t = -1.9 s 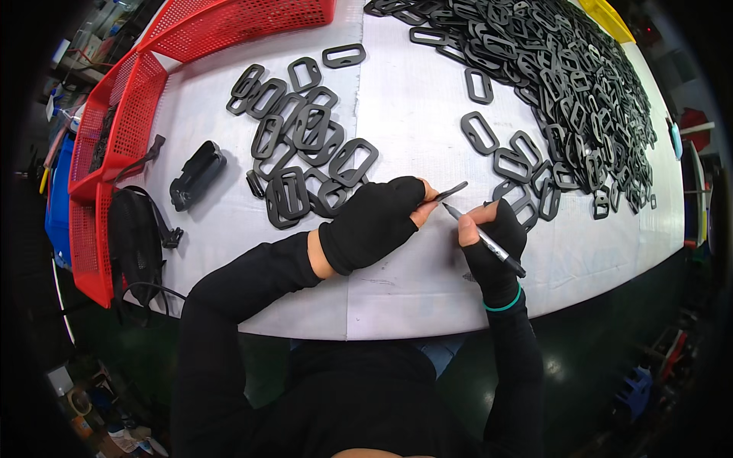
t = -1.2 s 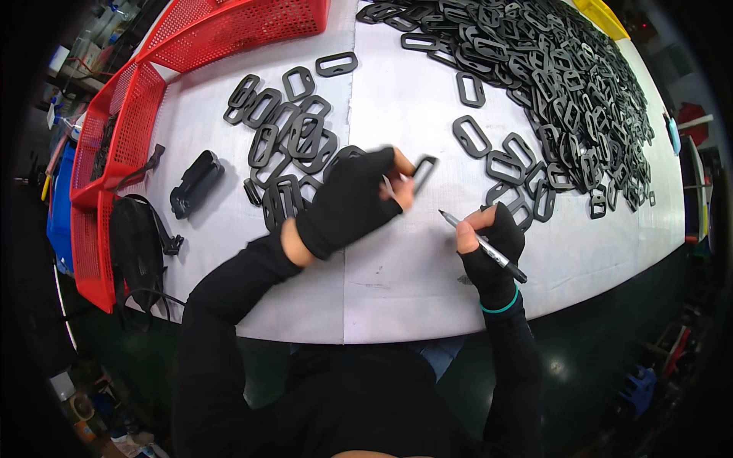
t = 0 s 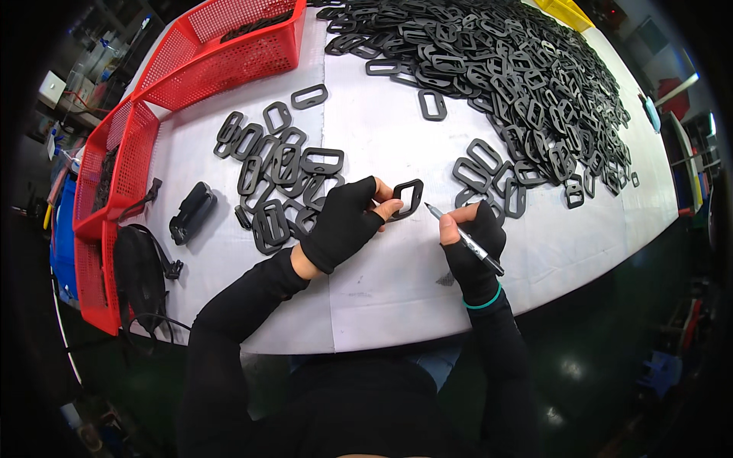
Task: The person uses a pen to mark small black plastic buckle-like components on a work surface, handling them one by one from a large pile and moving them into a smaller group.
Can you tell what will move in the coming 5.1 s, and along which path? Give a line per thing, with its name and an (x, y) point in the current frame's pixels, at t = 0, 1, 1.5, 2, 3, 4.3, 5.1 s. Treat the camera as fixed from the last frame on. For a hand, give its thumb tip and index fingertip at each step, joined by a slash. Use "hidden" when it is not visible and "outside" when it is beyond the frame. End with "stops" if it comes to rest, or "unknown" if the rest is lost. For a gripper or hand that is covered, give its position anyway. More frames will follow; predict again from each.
silver and black marker pen: (465, 239) (466, 241) (466, 242) (484, 230) (466, 239) (457, 233) (464, 231)
black plastic buckle: (404, 199) (406, 199) (408, 203) (413, 213) (406, 239) (364, 209) (398, 201)
left hand: (402, 205)/(392, 204) (406, 211)/(395, 209) (406, 215)/(396, 211) (402, 218)/(404, 208) (382, 233)/(403, 227) (371, 194)/(369, 190) (396, 205)/(402, 175)

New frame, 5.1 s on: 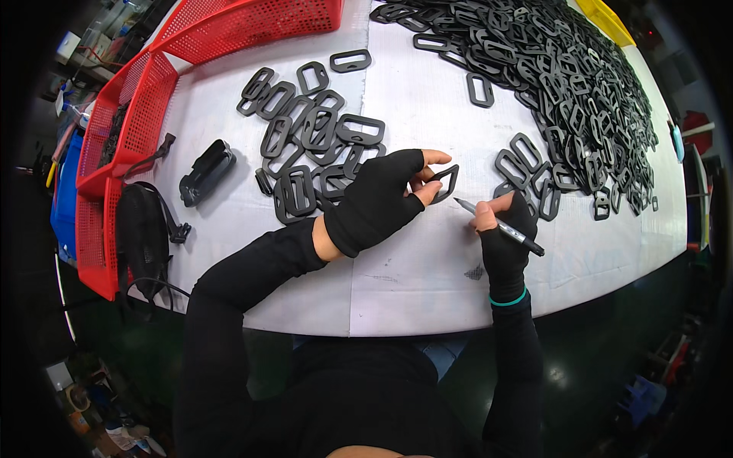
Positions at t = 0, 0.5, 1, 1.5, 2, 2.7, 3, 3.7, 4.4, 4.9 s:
silver and black marker pen: (499, 226) (491, 224) (520, 230) (498, 226) (495, 227) (509, 229) (506, 229) (545, 238) (484, 292) (490, 268)
black plastic buckle: (442, 184) (443, 184) (449, 197) (439, 218) (437, 220) hidden hidden hidden (291, 167) (291, 167)
black plastic buckle: hidden hidden hidden hidden hidden hidden hidden (465, 184) (451, 193) (437, 212)
black plastic buckle: hidden hidden hidden hidden hidden hidden hidden (479, 243) (478, 250) (489, 222)
left hand: (436, 189)/(447, 157) (438, 191)/(449, 157) (433, 198)/(452, 184) (409, 209)/(434, 213) (409, 208)/(432, 214) (438, 96)/(431, 90) (493, 77)/(499, 55) (438, 120)/(436, 108) (441, 187)/(441, 177) (428, 220)/(416, 215)
right hand: (481, 204)/(489, 211) (471, 204)/(479, 209) (509, 204)/(506, 214) (475, 206)/(484, 220) (470, 208)/(479, 222) (494, 200)/(501, 214) (489, 199)/(496, 212) (532, 204)/(534, 215) (464, 282)/(466, 279) (474, 248)/(484, 251)

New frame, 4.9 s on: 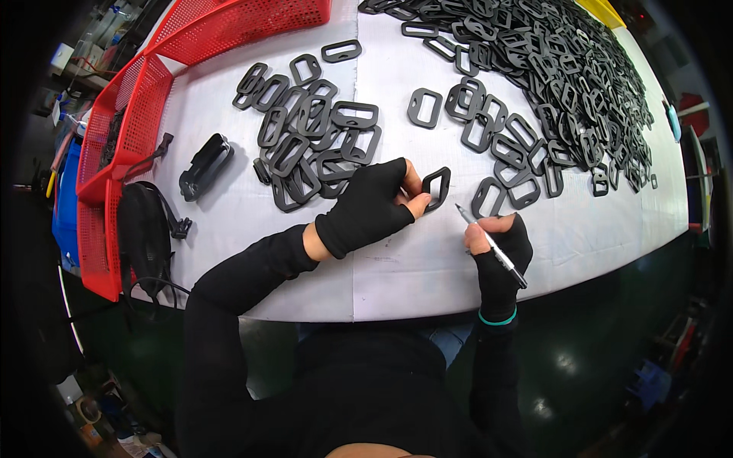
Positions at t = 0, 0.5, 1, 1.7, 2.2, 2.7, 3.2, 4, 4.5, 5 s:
silver and black marker pen: (491, 245) (480, 242) (482, 251) (476, 256) (491, 255) (496, 254) (488, 251) (490, 253) (478, 258) (479, 257)
black plastic buckle: (434, 189) (435, 190) (445, 205) (451, 217) (429, 193) (427, 202) (442, 194) (447, 202) (454, 217) (453, 216)
left hand: (426, 199)/(414, 195) (430, 204)/(418, 198) (433, 222)/(426, 214) (422, 239)/(429, 227) (422, 226)/(398, 219) (420, 204)/(422, 185) (435, 202)/(424, 199) (435, 213)/(427, 206) (421, 236)/(431, 224) (424, 233)/(433, 221)
right hand: (474, 225)/(484, 228) (459, 225)/(467, 226) (461, 230)/(472, 232) (456, 234)/(466, 235) (469, 235)/(482, 239) (478, 232)/(489, 238) (472, 229)/(484, 235) (469, 231)/(480, 235) (459, 233)/(470, 236) (460, 235)/(471, 236)

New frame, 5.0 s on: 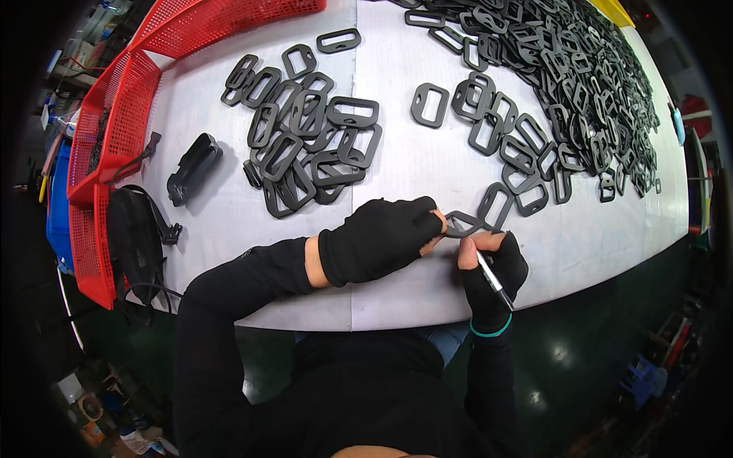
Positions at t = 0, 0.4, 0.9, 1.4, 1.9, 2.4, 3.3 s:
silver and black marker pen: (484, 267) (485, 267) (473, 261) (473, 259) (471, 264) (499, 254) (486, 256)
black plastic buckle: (459, 224) (368, 150) stops
black plastic buckle: (429, 105) (429, 105) (415, 83) (387, 64) (418, 147) (441, 191) (450, 199)
left hand: (428, 239)/(437, 228) (340, 96)/(336, 91) (418, 94)/(402, 70) (382, 62)/(382, 56) (405, 133)/(400, 132) (436, 188)/(428, 184) (442, 207)/(435, 198)
right hand: (465, 243)/(476, 244) (468, 241)/(478, 247) (467, 240)/(481, 248) (470, 237)/(483, 247) (469, 245)/(481, 250) (485, 228)/(492, 234) (465, 233)/(474, 235)

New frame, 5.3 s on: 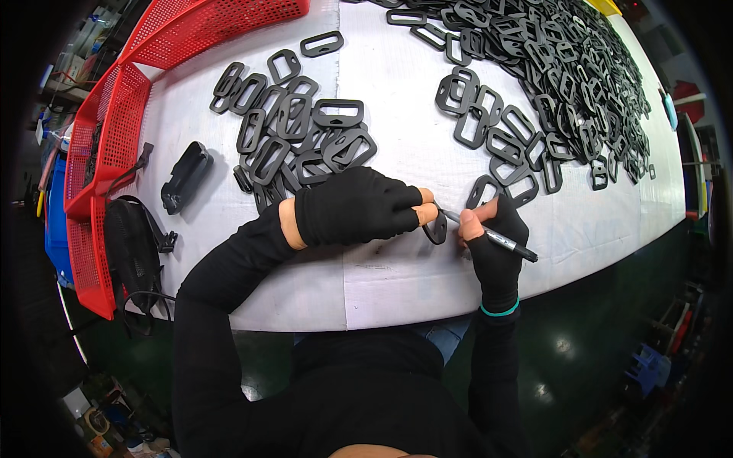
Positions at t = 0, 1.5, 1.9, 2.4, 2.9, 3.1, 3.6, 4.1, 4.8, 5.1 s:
silver and black marker pen: hidden (527, 242) (525, 242) (522, 241) (518, 242) (509, 245) (487, 244) (481, 238) (484, 239) (509, 243)
black plastic buckle: (434, 224) (357, 160) (365, 168) (358, 158) (392, 170) (392, 179) (417, 188) (423, 193) (424, 192) (437, 205)
left hand: (400, 219)/(432, 212) (350, 141)/(350, 153) (354, 149)/(362, 163) (355, 136)/(346, 161) (392, 194)/(380, 177) (393, 201)/(377, 180) (415, 203)/(397, 194) (424, 206)/(400, 202) (424, 206)/(399, 202) (419, 211)/(413, 202)

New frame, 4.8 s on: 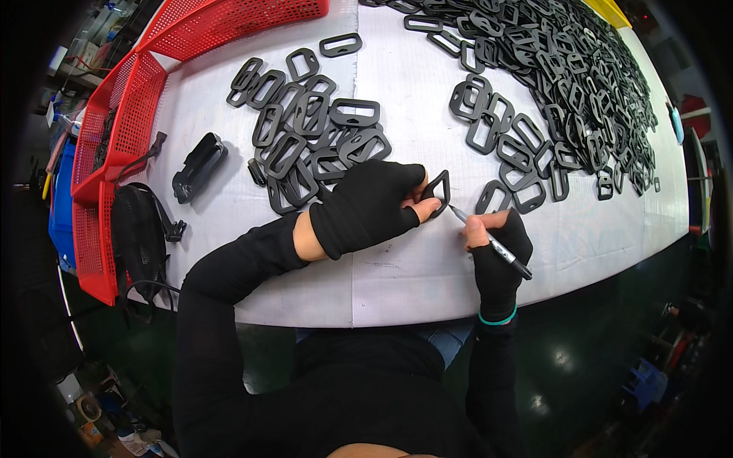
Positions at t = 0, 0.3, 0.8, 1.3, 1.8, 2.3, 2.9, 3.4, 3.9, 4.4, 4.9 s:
silver and black marker pen: (491, 242) (516, 247) (495, 242) (500, 241) (506, 240) (496, 238) (470, 245) (469, 245) (509, 231) (509, 236) (515, 237)
black plastic buckle: (435, 194) (447, 207) (442, 227) (442, 226) (437, 221) (419, 207) (413, 205) (413, 205) (311, 125) hidden hidden
black plastic buckle: (466, 100) (466, 100) (466, 100) (466, 100) (466, 100) (466, 100) (466, 100) (466, 100) (466, 100) (468, 100) (467, 149)
left hand: (434, 207)/(410, 202) (429, 211)/(425, 202) (416, 214)/(437, 208) (412, 215)/(438, 206) (405, 200)/(425, 196) (404, 190)/(422, 189) (400, 188)/(422, 193) (402, 187)/(424, 193) (298, 133)/(322, 120) (459, 96)/(444, 87) (456, 146)/(445, 143)
right hand: (470, 220)/(478, 225) (499, 219)/(500, 228) (476, 218)/(482, 229) unknown

